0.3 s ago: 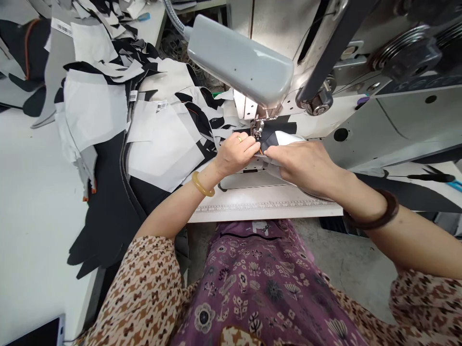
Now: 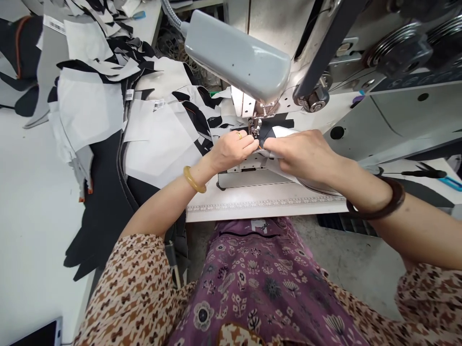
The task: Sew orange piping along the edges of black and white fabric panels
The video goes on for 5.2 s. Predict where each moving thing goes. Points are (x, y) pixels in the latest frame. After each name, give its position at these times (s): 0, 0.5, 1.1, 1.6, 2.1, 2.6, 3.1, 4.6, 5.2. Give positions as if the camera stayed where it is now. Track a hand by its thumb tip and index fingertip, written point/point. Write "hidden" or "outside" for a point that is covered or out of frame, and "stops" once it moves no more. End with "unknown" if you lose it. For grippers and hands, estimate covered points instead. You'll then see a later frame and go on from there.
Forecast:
black and white fabric panel with orange piping: (289, 139) (287, 140) (286, 133) (302, 156) (308, 168) (360, 167) (341, 166) (337, 145) (333, 164)
right hand: (286, 152)/(270, 153) (277, 159)/(272, 164) (272, 151)/(271, 160) (268, 169)/(272, 170) (281, 184)/(279, 183) (296, 167)/(295, 165) (279, 176)/(278, 183) (282, 157)/(278, 165) (284, 141)/(282, 141)

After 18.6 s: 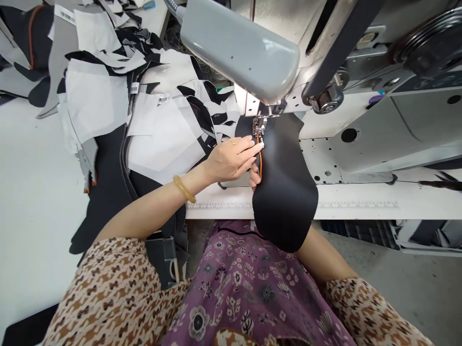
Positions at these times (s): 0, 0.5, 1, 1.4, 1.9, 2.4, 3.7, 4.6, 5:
black and white fabric panel with orange piping: (283, 173) (290, 175) (282, 173) (285, 168) (280, 151) (285, 148) (306, 131) (288, 126) (288, 126)
black and white fabric panel with orange piping: (100, 133) (100, 133) (100, 133) (100, 133) (100, 133) (100, 133) (100, 133) (106, 141) (144, 138)
left hand: (252, 160)/(262, 147) (254, 154)/(262, 143) (248, 150)/(261, 145) (250, 147)/(259, 145) (254, 148)/(259, 146) (245, 149)/(253, 147) (224, 106)/(224, 94) (104, 163)/(93, 164) (152, 165)/(149, 158)

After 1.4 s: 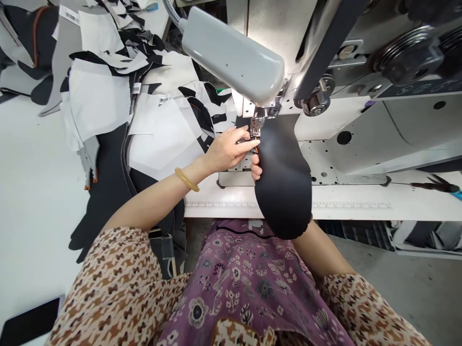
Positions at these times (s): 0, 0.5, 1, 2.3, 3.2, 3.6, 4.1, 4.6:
black and white fabric panel with orange piping: (282, 168) (277, 152) (282, 149) (303, 132) (285, 128) stops
black and white fabric panel with orange piping: (103, 131) (103, 131) (103, 131) (103, 131) (107, 139) (145, 136) (231, 181) (262, 217)
left hand: (246, 146)/(256, 144) (251, 148)/(256, 146) (242, 148)/(250, 147) (222, 107)/(223, 95) (104, 161)/(93, 162) (151, 163)/(148, 156) (200, 196)/(209, 197) (190, 192)/(196, 183)
right hand: (275, 154)/(259, 154) (285, 168)/(283, 163) (289, 149)/(290, 150) (286, 144)/(293, 141) (296, 199)/(304, 199) (235, 185)/(231, 180) (261, 211)/(261, 197) (330, 237)/(332, 226)

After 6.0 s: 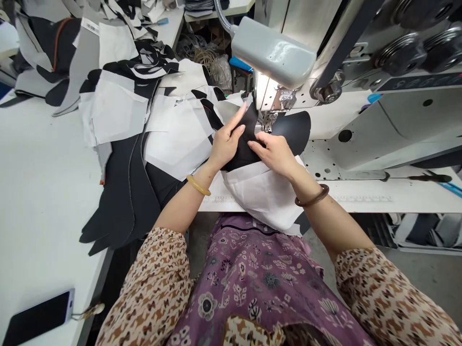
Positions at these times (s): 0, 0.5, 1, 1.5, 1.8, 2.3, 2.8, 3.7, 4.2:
black and white fabric panel with orange piping: (261, 187) (268, 179) (279, 182) (285, 173) (287, 173) (287, 173) (286, 170) (322, 154) (312, 148)
left hand: (246, 126)/(249, 110) (248, 142)/(258, 143) (253, 149)/(267, 141) (263, 149)/(270, 138) (265, 149)/(270, 135) (258, 152)/(271, 140) (262, 150)/(271, 138) (259, 145)/(268, 138) (269, 147)/(267, 149)
right hand: (251, 144)/(265, 149) (266, 140)/(273, 149) (285, 125)/(287, 138) (281, 116)/(283, 122) (279, 112)/(279, 111) (276, 115)/(278, 120) unknown

